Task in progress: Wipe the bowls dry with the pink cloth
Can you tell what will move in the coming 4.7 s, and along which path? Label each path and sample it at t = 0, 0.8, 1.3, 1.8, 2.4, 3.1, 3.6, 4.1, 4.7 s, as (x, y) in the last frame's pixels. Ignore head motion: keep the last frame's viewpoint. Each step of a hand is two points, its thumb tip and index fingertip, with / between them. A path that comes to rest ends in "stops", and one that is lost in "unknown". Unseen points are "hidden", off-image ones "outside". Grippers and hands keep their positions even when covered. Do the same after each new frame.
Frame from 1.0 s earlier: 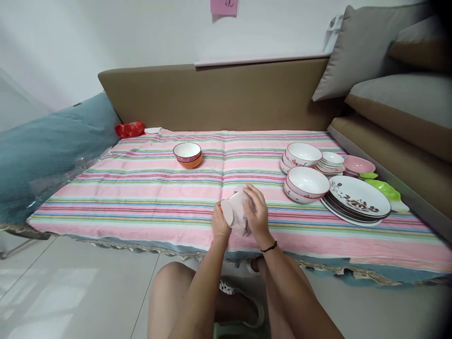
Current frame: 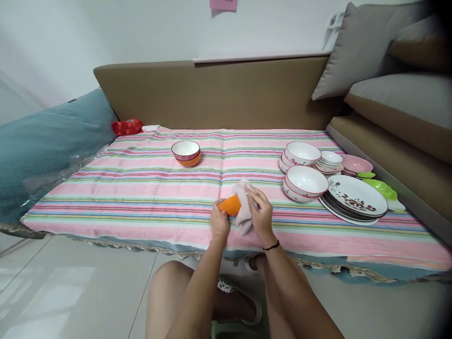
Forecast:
pale pink cloth: (244, 206) (248, 211) (246, 211) (245, 210) (244, 204) (240, 204) (237, 206) (235, 203) (234, 203)
right hand: (249, 197)/(244, 190) (254, 193)/(249, 190) (253, 193)/(249, 190) (253, 194)/(251, 192) (249, 200)/(246, 195) (242, 196)/(246, 182) (245, 198)/(238, 185) (242, 195)/(240, 183) (231, 202)/(232, 187)

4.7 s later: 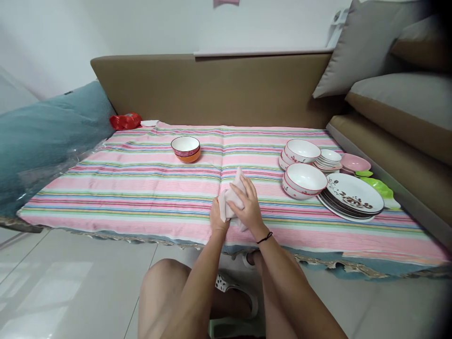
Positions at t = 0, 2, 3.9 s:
orange bowl with white inside: (232, 202) hidden (248, 201)
pale pink cloth: (233, 199) (235, 206) (254, 217)
right hand: (230, 198)/(231, 182) (230, 195)/(225, 189) (259, 211)/(261, 183)

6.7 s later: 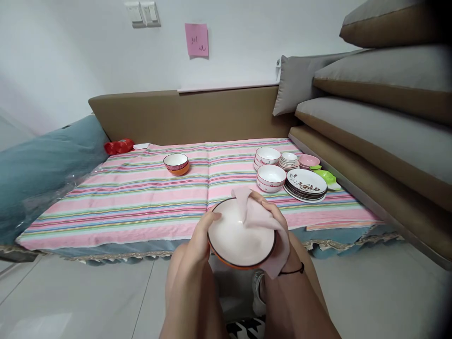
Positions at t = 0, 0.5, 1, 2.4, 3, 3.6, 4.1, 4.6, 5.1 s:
orange bowl with white inside: (241, 234) (229, 172) (226, 185) (219, 186) (218, 184) (220, 188) (227, 201) (230, 180) (233, 207)
pale pink cloth: (266, 225) (242, 178) (238, 181) (233, 186) (231, 190) (233, 192) (235, 199) (239, 190) (236, 203)
left hand: (220, 213)/(224, 217) (214, 168)/(218, 168) (213, 178)/(217, 177) (206, 177)/(210, 178) (206, 177)/(209, 174) (208, 178)/(209, 175) (217, 190)/(221, 176) (216, 173)/(218, 171) (225, 195)/(227, 197)
right hand: (261, 197)/(251, 190) (248, 156)/(231, 158) (237, 172)/(234, 168) (239, 172)/(234, 171) (236, 174)/(230, 166) (230, 180)/(226, 173) (231, 187)/(232, 189) (242, 178)/(242, 180) (233, 189)/(228, 191)

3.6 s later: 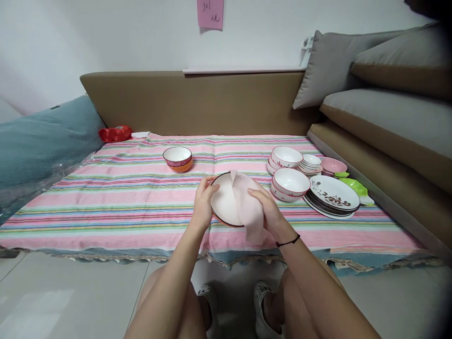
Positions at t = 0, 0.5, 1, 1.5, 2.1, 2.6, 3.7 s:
orange bowl with white inside: (233, 199) (239, 214) (243, 186) (247, 222) (240, 188) (242, 227) (246, 224)
pale pink cloth: (249, 205) (249, 211) (253, 199) (250, 216) (248, 203) (249, 223) (251, 219)
left hand: (218, 185)/(218, 180) (229, 200)/(233, 181) (230, 180)/(229, 174) (238, 207)/(240, 209) (229, 182)/(232, 178) (240, 197)/(237, 213) (243, 202)/(241, 203)
right hand: (247, 190)/(240, 178) (246, 196)/(246, 198) (259, 184)/(258, 187) (248, 199)/(240, 199) (249, 190)/(249, 181) (247, 201)/(241, 202) (247, 200)/(243, 199)

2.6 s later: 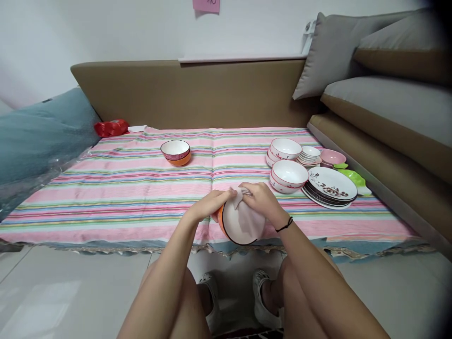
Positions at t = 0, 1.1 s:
left hand: (237, 189)/(235, 204) (240, 194)/(238, 194)

